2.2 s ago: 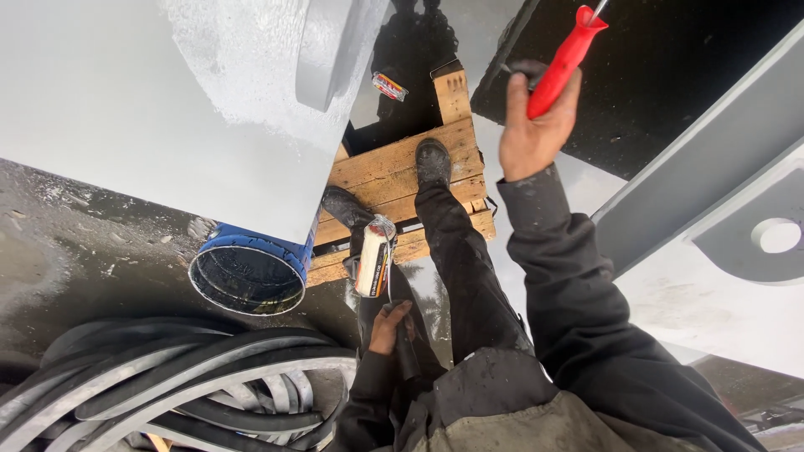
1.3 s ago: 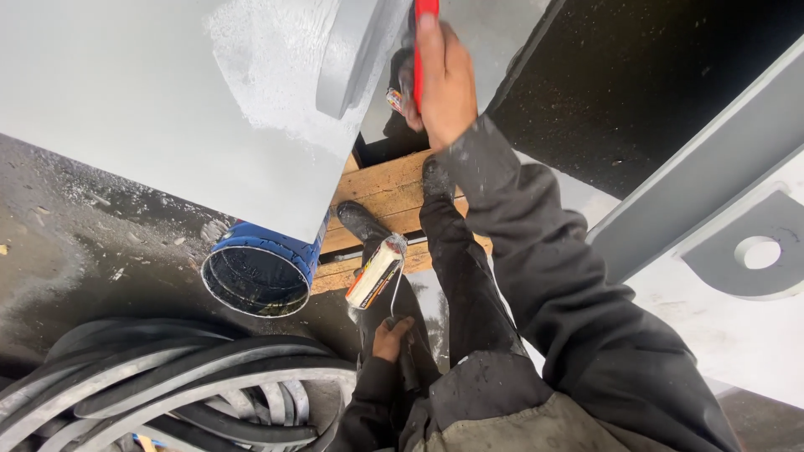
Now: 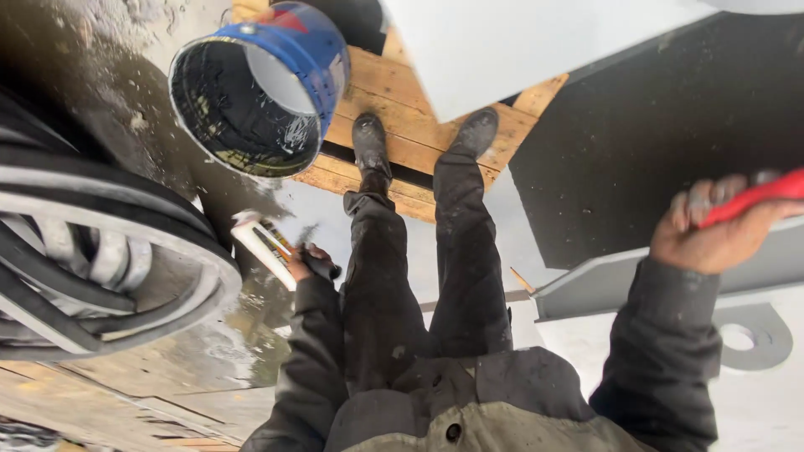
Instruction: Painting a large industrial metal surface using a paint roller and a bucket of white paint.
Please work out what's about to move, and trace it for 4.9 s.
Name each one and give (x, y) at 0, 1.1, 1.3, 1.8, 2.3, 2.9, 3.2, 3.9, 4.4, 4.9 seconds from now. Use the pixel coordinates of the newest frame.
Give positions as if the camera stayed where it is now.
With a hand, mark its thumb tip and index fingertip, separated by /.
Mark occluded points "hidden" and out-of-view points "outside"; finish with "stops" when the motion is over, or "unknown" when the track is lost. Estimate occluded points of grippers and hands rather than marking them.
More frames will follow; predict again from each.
small paint roller with red handle: (781, 188) (545, 253) (543, 261) (530, 265) (525, 248) (530, 298) (510, 304) (512, 330) (485, 289) (445, 143)
large wrapped paint roller with black handle: (271, 250) (112, 86) (146, 70) (137, 82) (156, 77) (146, 130) (186, 92) (304, 216) (406, 193) (359, 209)
blue paint bucket: (258, 93) (235, 86) (262, 89) (247, 89) (248, 80) (245, 86) (273, 108) (419, 224) (474, 184) (455, 189)
left hand: (296, 244)/(303, 241) (151, 112)/(158, 119) (182, 111)/(186, 115) (169, 113)/(177, 113) (177, 130)/(193, 121) (183, 149)/(196, 150) (226, 158)/(228, 146) (331, 257)/(335, 253) (416, 244)/(418, 238) (410, 257)/(406, 255)
right hand: (784, 213)/(739, 195) (521, 267)/(512, 272) (515, 268)/(505, 275) (504, 274)/(499, 273) (494, 259)/(487, 261) (496, 303)/(490, 299) (484, 319)/(472, 308) (492, 349)/(480, 335) (487, 323)/(491, 304) (449, 165)/(453, 156)

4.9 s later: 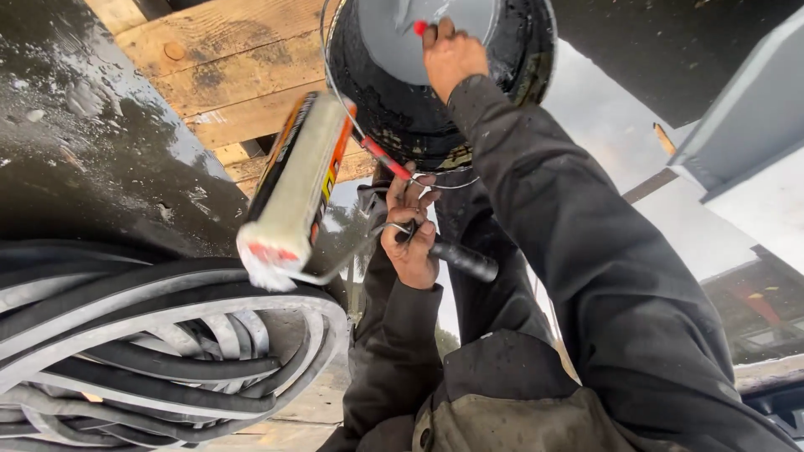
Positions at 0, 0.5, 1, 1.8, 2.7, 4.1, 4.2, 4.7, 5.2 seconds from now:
small paint roller with red handle: (421, 28) (425, 32) (422, 37) (497, 137) (505, 148) (514, 167) (534, 190) outside outside
large wrapped paint roller with black handle: (305, 191) (292, 184) (307, 163) (325, 156) (342, 150) (357, 157) (356, 157) (352, 181) (420, 170)
blue paint bucket: (440, 65) (443, 64) (453, 65) (459, 62) (472, 73) (475, 72) (477, 69) (491, 63) (533, 54)
left hand: (427, 221)/(424, 221) (375, 212)/(382, 211) (388, 206)/(390, 210) (390, 203)/(392, 186) (402, 206)/(405, 206) (392, 195)/(393, 174) (392, 192)/(394, 171) (404, 168)/(409, 160) (445, 157)/(458, 151)
right hand: (446, 56)/(444, 39) (439, 58)/(442, 42) (429, 59)/(435, 56) (502, 172)/(515, 178) (511, 177)/(523, 178) (544, 185)/(529, 183) (571, 217)/(546, 210) outside outside

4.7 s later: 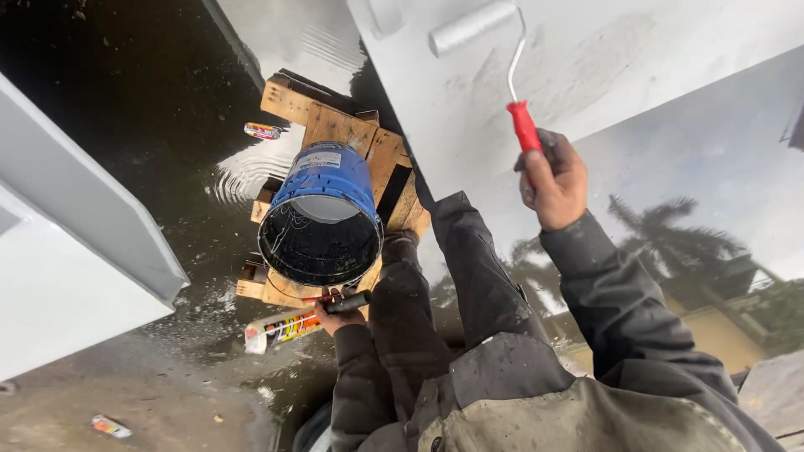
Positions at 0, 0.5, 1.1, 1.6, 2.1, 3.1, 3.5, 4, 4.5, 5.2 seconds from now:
small paint roller with red handle: (516, 105) (473, 29) outside (469, 96) (437, 110) outside outside (460, 115) (501, 47) (456, 46)
large wrapped paint roller with black handle: (291, 326) (291, 312) (289, 309) (290, 304) (289, 303) (287, 303) (284, 290) (278, 287) stops
blue paint bucket: (322, 216) (325, 201) (326, 201) (324, 204) (321, 217) (320, 204) (326, 196) (327, 195) (333, 197) (335, 198)
left hand: (316, 299)/(322, 290) (308, 291)/(316, 280) (308, 295)/(318, 283) (308, 292)/(315, 276) (311, 294)/(317, 279) (310, 291)/(316, 274) (306, 280)/(314, 270) (303, 276)/(310, 265) (300, 274)/(308, 257) (302, 275)/(305, 258)
right hand: (531, 153)/(527, 133) (479, 75)/(488, 62) (469, 31)/(479, 16) (473, 142)/(482, 130) (445, 157)/(454, 144) outside (456, 14)/outside (474, 153)/(484, 134) (508, 107)/(514, 92) (466, 90)/(475, 79)

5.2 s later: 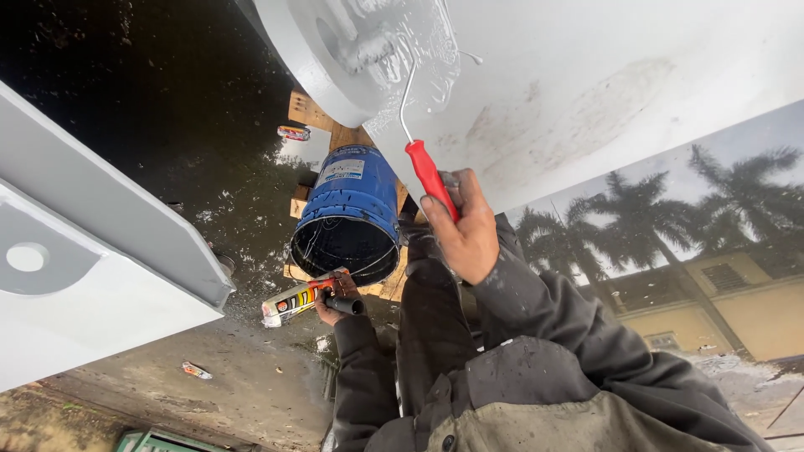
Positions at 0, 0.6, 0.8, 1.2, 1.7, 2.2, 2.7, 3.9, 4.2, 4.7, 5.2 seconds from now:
small paint roller with red handle: (413, 144) (389, 71) (397, 128) (414, 152) (375, 73) (419, 157) (452, 147) (425, 178) (426, 35) (325, 4) (286, 39)
large wrapped paint roller with black handle: (301, 299) (299, 293) (300, 302) (302, 318) (305, 306) (310, 310) (311, 309) (305, 304) stops
blue paint bucket: (348, 217) (348, 214) (349, 215) (343, 219) (345, 219) (343, 215) (340, 217) (343, 218) (335, 222) (321, 232) (311, 242)
left hand: (319, 292)/(323, 275) (316, 289)/(322, 278) (316, 294)/(323, 284) (317, 304)/(323, 296) (315, 302)/(318, 294) (318, 307)/(325, 301) (320, 304)/(326, 297) (315, 300)/(320, 288) (315, 304)/(318, 288) (324, 303)/(326, 292) (327, 300)/(330, 289)
right hand: (424, 189)/(435, 172) (413, 136)/(434, 111) (418, 175)/(436, 161) (431, 183)/(451, 165) (408, 142)/(429, 121) (436, 202)/(456, 184) (466, 199)/(484, 178) (444, 214)/(464, 202) (447, 115)/(458, 88) (369, 81)/(382, 67) (306, 78)/(324, 48)

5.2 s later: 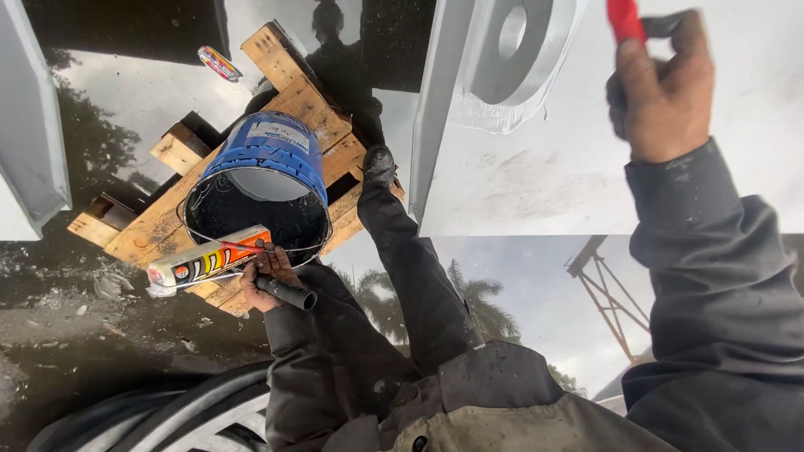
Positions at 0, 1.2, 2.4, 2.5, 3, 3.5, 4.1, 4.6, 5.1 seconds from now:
small paint roller with red handle: (623, 18) (471, 159) (464, 141) (457, 163) (412, 111) (407, 100) (406, 95) (426, 199) (473, 187)
large wrapped paint roller with black handle: (216, 261) (172, 276) (171, 281) (160, 283) (166, 280) (171, 268) (168, 269) (174, 267) (190, 266)
blue paint bucket: (260, 192) (248, 210) (267, 199) (264, 198) (265, 200) (274, 197) (271, 199) (278, 197) (286, 196)
left hand: (249, 267)/(257, 256) (233, 289)/(234, 280) (215, 290)/(228, 270) (214, 293)/(226, 273) (211, 290)/(226, 272) (216, 284)/(233, 271) (211, 287)/(232, 274) (213, 283)/(235, 268) (219, 280)/(235, 259)
right hand: (621, 51)/(638, 43) (455, 184)/(477, 179) (442, 180)/(461, 181) (438, 194)/(457, 195) (405, 103)/(429, 96) (397, 110)/(416, 107) (389, 127)/(411, 120) (429, 243)/(442, 229) (464, 219)/(487, 203)

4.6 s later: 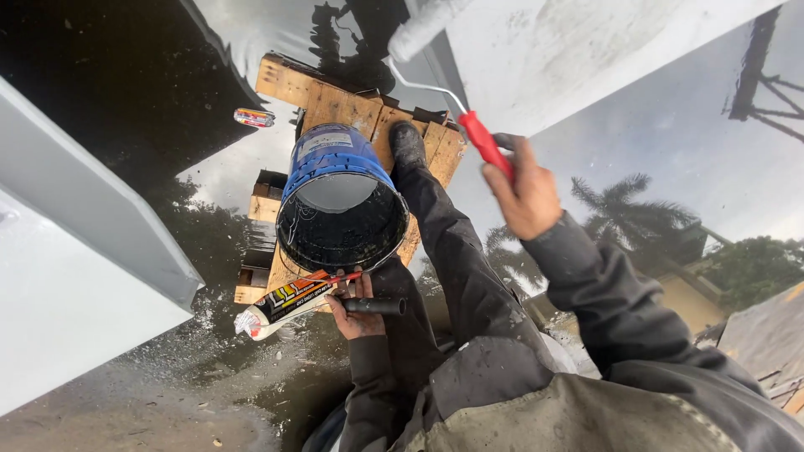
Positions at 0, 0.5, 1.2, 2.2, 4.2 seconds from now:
small paint roller with red handle: (466, 117) (514, 71) (503, 122) (392, 30) hidden
large wrapped paint roller with black handle: (290, 300) (301, 294) (293, 297) (294, 294) (316, 294)
right hand: (493, 162)/(502, 140) (522, 113)/(541, 78) (512, 166)/(529, 126) (391, 53)/(407, 22) outside

